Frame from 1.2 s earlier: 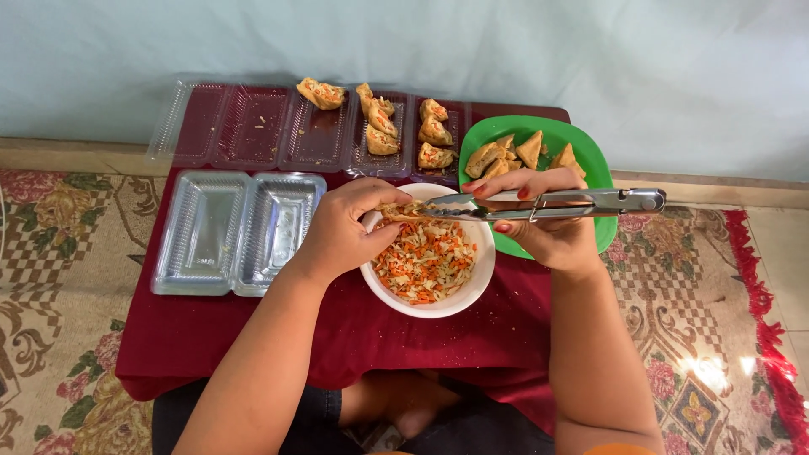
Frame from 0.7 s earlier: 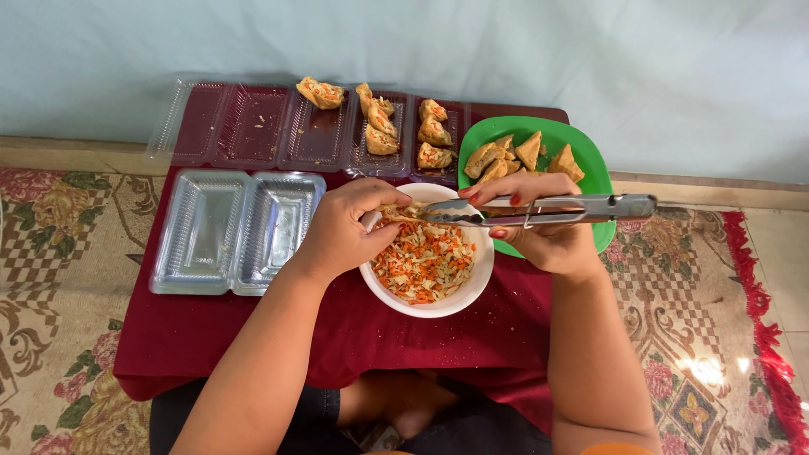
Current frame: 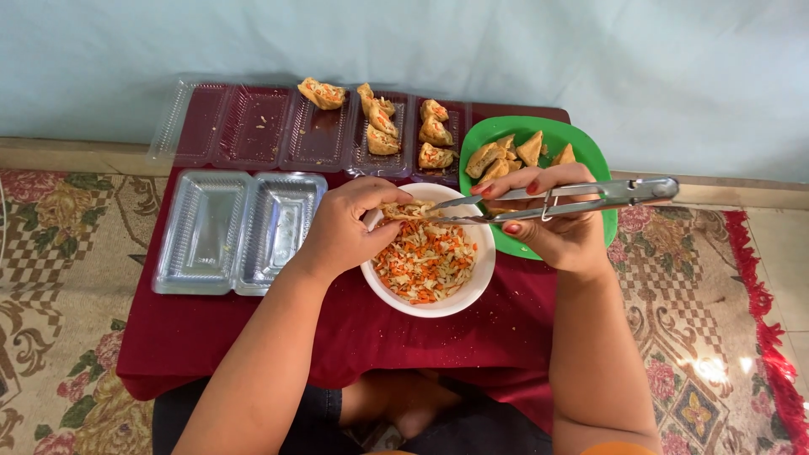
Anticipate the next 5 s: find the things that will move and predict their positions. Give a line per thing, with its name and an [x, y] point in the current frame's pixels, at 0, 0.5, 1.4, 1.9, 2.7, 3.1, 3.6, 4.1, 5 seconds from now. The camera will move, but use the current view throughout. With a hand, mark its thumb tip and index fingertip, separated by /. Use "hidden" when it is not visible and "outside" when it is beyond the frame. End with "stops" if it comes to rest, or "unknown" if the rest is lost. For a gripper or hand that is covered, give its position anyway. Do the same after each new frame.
metal tongs: [551, 201] [568, 199] [569, 205] [554, 213] [529, 221] [503, 226] [571, 198] [551, 197] [545, 209]
right hand: [510, 219]/[540, 189] [525, 222]/[560, 188] [520, 220]/[555, 192] [497, 229]/[530, 202] [492, 247]/[506, 219] [471, 247]/[476, 220] [526, 215]/[565, 187] [505, 215]/[543, 187] [498, 223]/[533, 197]

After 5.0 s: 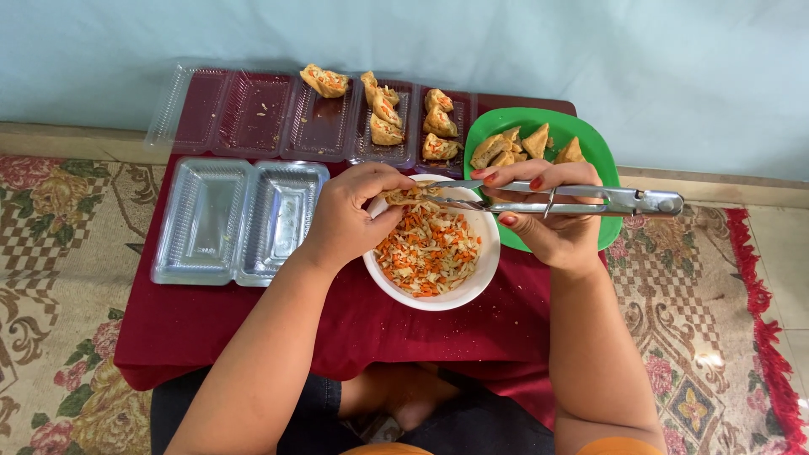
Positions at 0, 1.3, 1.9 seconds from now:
metal tongs: [554, 200] [588, 188] [545, 203]
right hand: [504, 213]/[542, 187] [546, 203]/[592, 179] [504, 228]/[527, 197]

